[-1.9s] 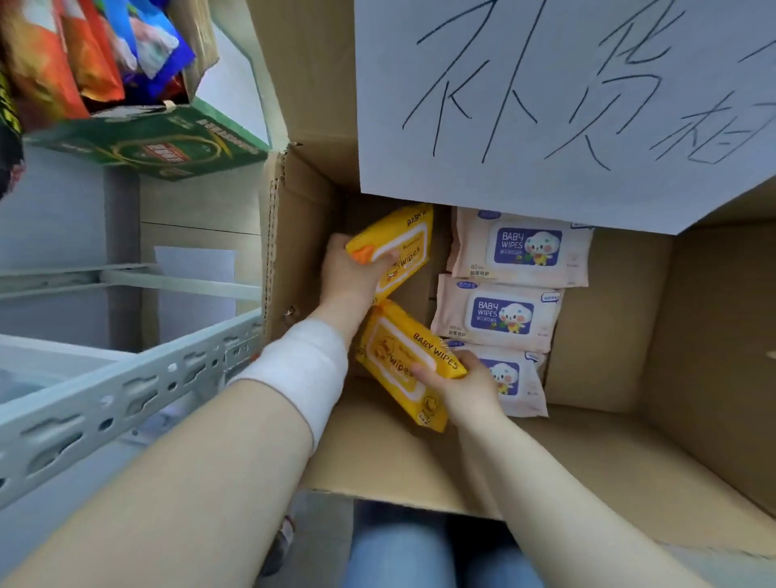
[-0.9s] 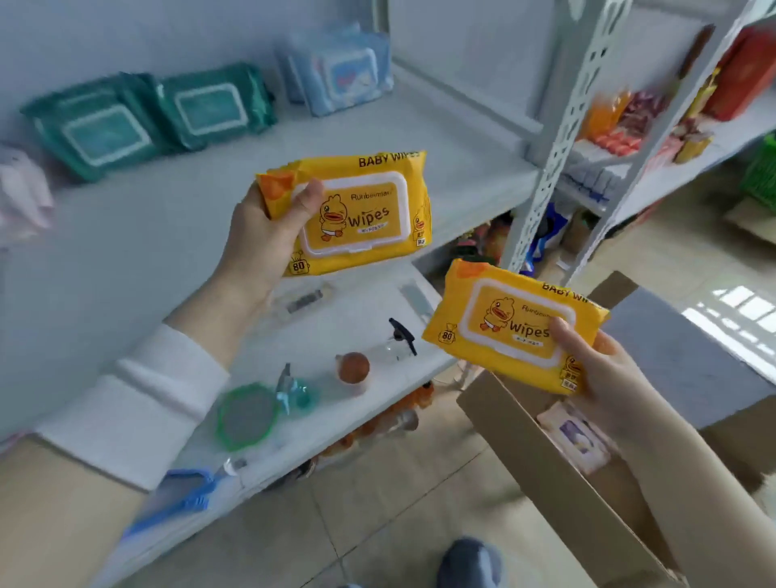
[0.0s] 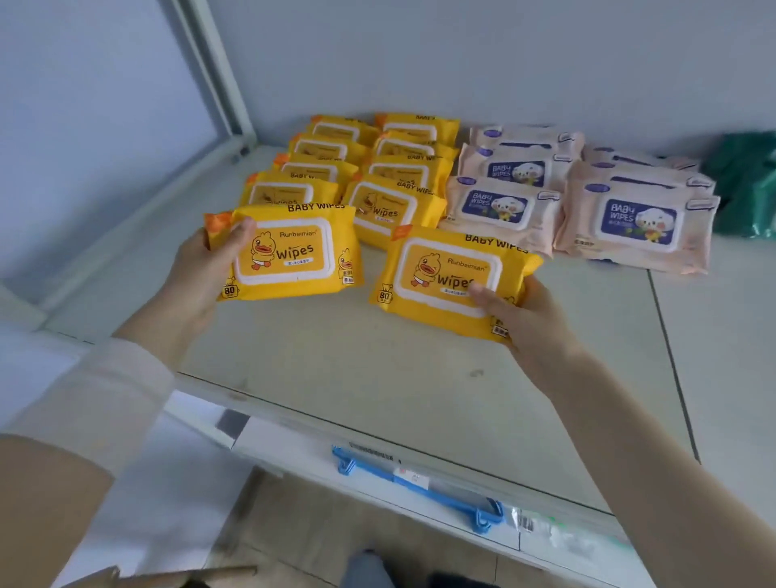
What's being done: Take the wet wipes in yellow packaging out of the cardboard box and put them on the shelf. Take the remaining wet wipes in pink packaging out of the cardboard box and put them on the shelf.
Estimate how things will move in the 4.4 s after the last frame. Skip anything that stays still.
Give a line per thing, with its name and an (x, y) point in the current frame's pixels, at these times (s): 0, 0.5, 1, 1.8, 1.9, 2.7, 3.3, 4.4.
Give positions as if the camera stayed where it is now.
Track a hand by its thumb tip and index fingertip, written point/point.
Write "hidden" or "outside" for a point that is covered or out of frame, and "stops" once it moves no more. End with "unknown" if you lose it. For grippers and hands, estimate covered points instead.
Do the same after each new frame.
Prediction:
yellow wet wipes pack: (286, 252) (275, 235) (261, 231) stops
yellow wet wipes pack: (453, 281) (369, 243) (371, 237) stops
left hand: (250, 218)/(261, 226) (249, 209)/(236, 202) (625, 352)/(632, 310) outside outside outside outside unknown
right hand: (468, 286)/(474, 263) (375, 251)/(424, 250) (669, 423)/(721, 371) unknown

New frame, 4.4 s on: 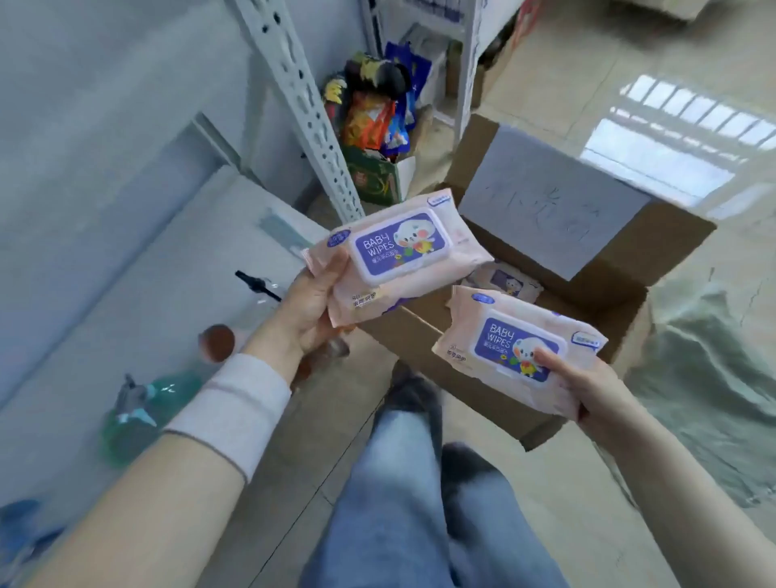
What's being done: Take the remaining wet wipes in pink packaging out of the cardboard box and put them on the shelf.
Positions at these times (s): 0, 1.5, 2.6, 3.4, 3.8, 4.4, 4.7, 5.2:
pink baby wipes pack: (398, 252) outside hidden hidden hidden hidden hidden outside
pink baby wipes pack: (519, 349) outside hidden hidden hidden hidden hidden hidden
pink baby wipes pack: (502, 275) (502, 275) (502, 275) (502, 275) (506, 290) (482, 273) (437, 253) outside
pink baby wipes pack: (485, 313) (485, 313) (485, 313) (485, 313) (484, 312) (506, 326) (543, 329) (307, 294)
left hand: (358, 249)/(372, 243) outside (167, 276)/(193, 231) (493, 294)/(486, 285) (505, 284)/(479, 271) (483, 271)/(471, 268) (430, 247)/(419, 248) outside
right hand: (533, 348)/(526, 336) outside (399, 326)/(462, 283) (487, 334)/(505, 344) (482, 314)/(503, 330) (505, 332)/(513, 336) (542, 337)/(550, 329) (344, 322)/(341, 279)

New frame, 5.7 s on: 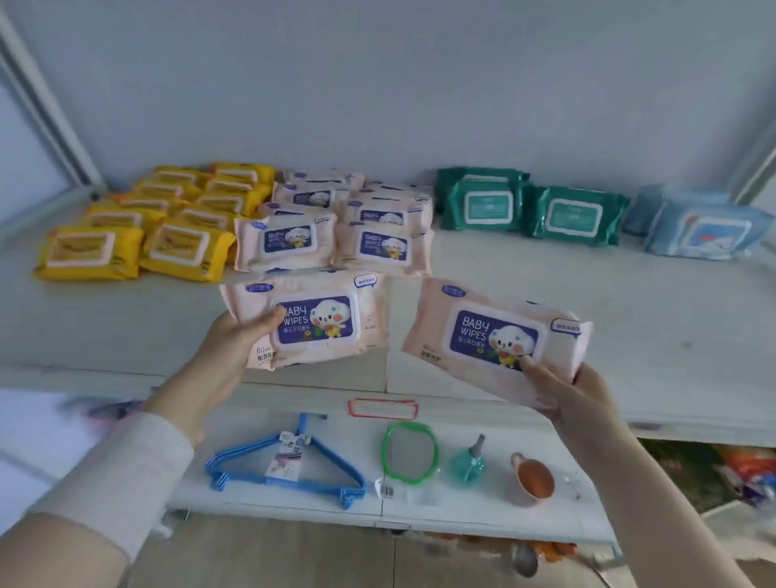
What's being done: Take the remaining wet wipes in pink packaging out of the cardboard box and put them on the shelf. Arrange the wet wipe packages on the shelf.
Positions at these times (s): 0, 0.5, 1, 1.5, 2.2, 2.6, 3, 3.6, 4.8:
yellow wet wipes pack: (87, 252) (87, 252) (87, 252) (87, 252) (91, 244) (94, 238) (91, 230) (110, 226) (119, 210)
yellow wet wipes pack: (119, 221) (119, 221) (119, 221) (119, 221) (99, 212) (101, 207) (100, 200) (116, 197) (125, 183)
yellow wet wipes pack: (143, 204) (143, 204) (143, 204) (143, 204) (133, 199) (116, 191) (109, 188) (125, 187) (130, 172)
yellow wet wipes pack: (162, 190) (162, 190) (162, 190) (162, 190) (162, 190) (167, 189) (157, 188) (159, 185) (166, 174)
yellow wet wipes pack: (178, 177) (178, 177) (178, 177) (178, 177) (178, 177) (178, 177) (178, 177) (174, 172) (198, 173)
pink baby wipes pack: (310, 320) (290, 271) stops
pink baby wipes pack: (497, 341) (399, 281) (382, 274) stops
left hand: (284, 313)/(291, 301) (271, 259)/(249, 248) (237, 236)/(247, 221) (104, 231)/(121, 220) (111, 202)/(119, 208) (119, 178)/(136, 189) (110, 160)/(116, 190) (134, 152)/(146, 177) (159, 158)/(163, 161)
right hand: (519, 366)/(517, 351) (410, 285)/(435, 281) (303, 240)/(324, 221) (141, 239)/(168, 221) (85, 258)/(116, 220) (93, 253)/(123, 196) (98, 249)/(121, 181) (115, 243)/(142, 186) (126, 229)/(148, 175)

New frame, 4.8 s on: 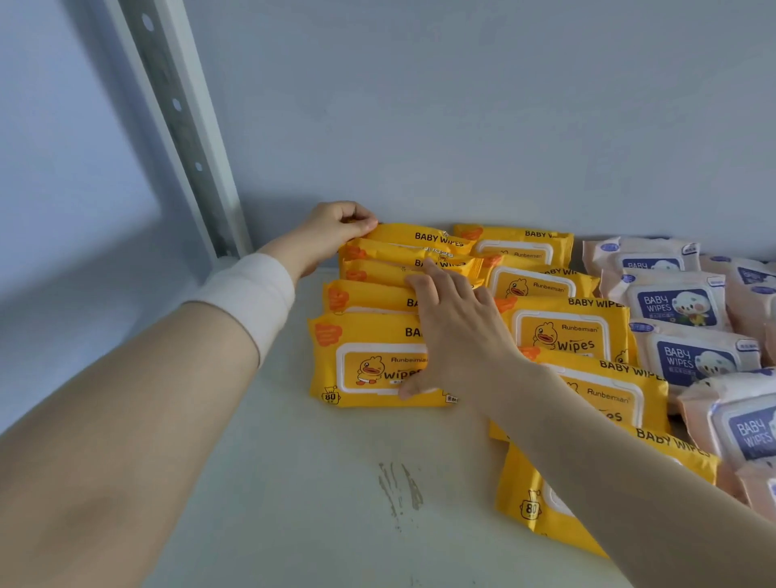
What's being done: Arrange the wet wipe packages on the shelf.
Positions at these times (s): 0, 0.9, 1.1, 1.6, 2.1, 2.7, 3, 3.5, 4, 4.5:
yellow wet wipes pack: (382, 361) (389, 323) (391, 326) (393, 323) (394, 321) (406, 324) stops
yellow wet wipes pack: (600, 491) (600, 491) (600, 491) (600, 491) (600, 491) (600, 491) (601, 477) (584, 457) (568, 449) (553, 440)
yellow wet wipes pack: (376, 298) (397, 269) (401, 270) (415, 268) (415, 271) (409, 270) stops
yellow wet wipes pack: (382, 274) (405, 251) (405, 252) (420, 252) stops
yellow wet wipes pack: (400, 255) (404, 232) (405, 233) (411, 232) (413, 233) (396, 230) stops
yellow wet wipes pack: (415, 238) (399, 218) (400, 218) (403, 218) (404, 218) (398, 215) stops
yellow wet wipes pack: (588, 390) (588, 390) (588, 390) (588, 390) (588, 390) (588, 390) (591, 388) (582, 407) (567, 385) (553, 375)
yellow wet wipes pack: (564, 332) (564, 332) (564, 332) (564, 332) (564, 332) (564, 332) (564, 332) (587, 358) (560, 337) (552, 337)
left hand: (376, 221)/(380, 225) (381, 334)/(376, 239) (382, 332)/(376, 234) (380, 321)/(381, 234) (398, 317)/(384, 235) (511, 310)/(509, 224) (573, 377)/(568, 340) (583, 393)/(586, 382) (571, 338)/(527, 312) (561, 276)/(562, 295)
right hand: (391, 394)/(401, 272) (409, 344)/(439, 249) (408, 346)/(448, 242) (398, 330)/(484, 271) (398, 340)/(452, 308) (506, 404)/(529, 323) (608, 525)/(616, 399) (605, 500)/(602, 341) (597, 494)/(582, 350) (594, 482)/(567, 342)

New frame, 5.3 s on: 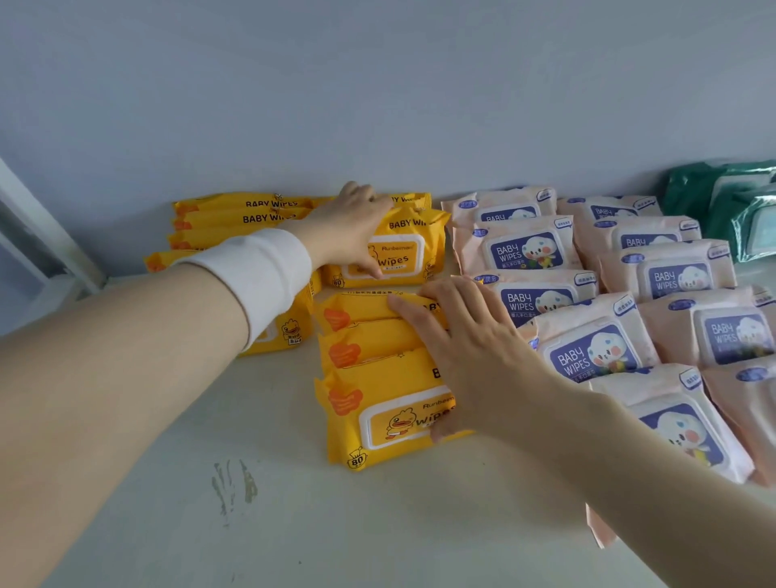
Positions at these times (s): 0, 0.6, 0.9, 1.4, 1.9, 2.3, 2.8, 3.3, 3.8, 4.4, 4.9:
yellow wet wipes pack: (400, 410) (370, 321) (372, 311) (381, 295) (387, 297) (413, 300) stops
yellow wet wipes pack: (378, 343) (352, 266) (368, 255) (397, 241) (400, 242) (452, 255) stops
yellow wet wipes pack: (373, 310) (353, 243) (371, 237) (392, 227) (399, 231) (446, 227) stops
yellow wet wipes pack: (390, 251) (386, 220) (373, 214) (380, 207) (385, 208) hidden hidden hidden hidden (388, 208) (388, 208)
yellow wet wipes pack: (398, 204) (392, 199) (369, 198) (370, 193) (375, 194) stops
pink baby wipes pack: (536, 299) (536, 299) (536, 299) (536, 299) (536, 299) (536, 299) (520, 301) (536, 265) stops
pink baby wipes pack: (519, 249) (519, 249) (519, 249) (519, 249) (519, 249) (519, 249) (515, 243) (526, 222) (506, 231) stops
pink baby wipes pack: (501, 207) (501, 207) (501, 207) (501, 207) (501, 207) (501, 207) (501, 207) (501, 207) (506, 211) (505, 215) (516, 210)
left hand: (389, 278)/(387, 207) (380, 204)/(379, 196) (367, 305)/(360, 202) (362, 308)/(358, 209) (370, 292)/(362, 210) (452, 254)/(435, 204) (514, 251)/(485, 235) (518, 226)/(500, 229) (509, 204)/(486, 201) (485, 196)/(486, 200) (491, 192)/(487, 194)
right hand: (418, 435)/(383, 288) (386, 350)/(372, 231) (383, 332)/(405, 203) (393, 305)/(451, 230) (414, 289)/(449, 239) (521, 274)/(530, 212) (537, 311)/(532, 270) (549, 276)/(544, 197) (538, 275)/(528, 216) stops

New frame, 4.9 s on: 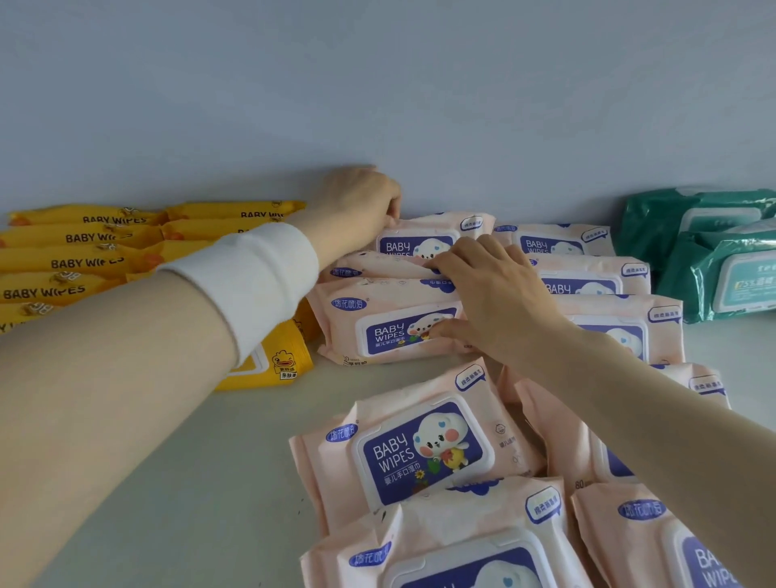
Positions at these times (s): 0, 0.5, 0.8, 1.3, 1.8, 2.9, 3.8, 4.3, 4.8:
pink baby wipes pack: (415, 446) (415, 446) (415, 446) (415, 446) (404, 459) (410, 314) (405, 269) (411, 264) hidden
pink baby wipes pack: (449, 555) (449, 555) (449, 555) (449, 555) outside (406, 371) (399, 322) stops
pink baby wipes pack: (394, 320) (387, 279) (391, 280) (397, 287) (391, 304) (391, 304) (395, 247) (400, 246) hidden
pink baby wipes pack: (382, 267) (387, 223) (404, 228) (413, 225) (399, 221) (399, 221) (399, 221) (399, 221) hidden
pink baby wipes pack: (424, 236) (414, 204) (413, 204) (413, 206) (399, 207) (399, 207) (399, 207) (399, 207) hidden
left hand: (393, 213)/(391, 215) (392, 203)/(399, 197) (392, 298)/(388, 196) (405, 256)/(386, 166) (402, 465)/(383, 420) (395, 368)/(394, 276) (385, 329)/(384, 243) (372, 317)/(378, 223) (536, 238)/(524, 208)
right hand: (416, 322)/(415, 253) (416, 277)/(421, 216) (407, 283)/(433, 184) (408, 286)/(438, 182) outside/(413, 462) (422, 392)/(440, 274) (426, 340)/(434, 242) (415, 329)/(447, 225) (609, 273)/(607, 229)

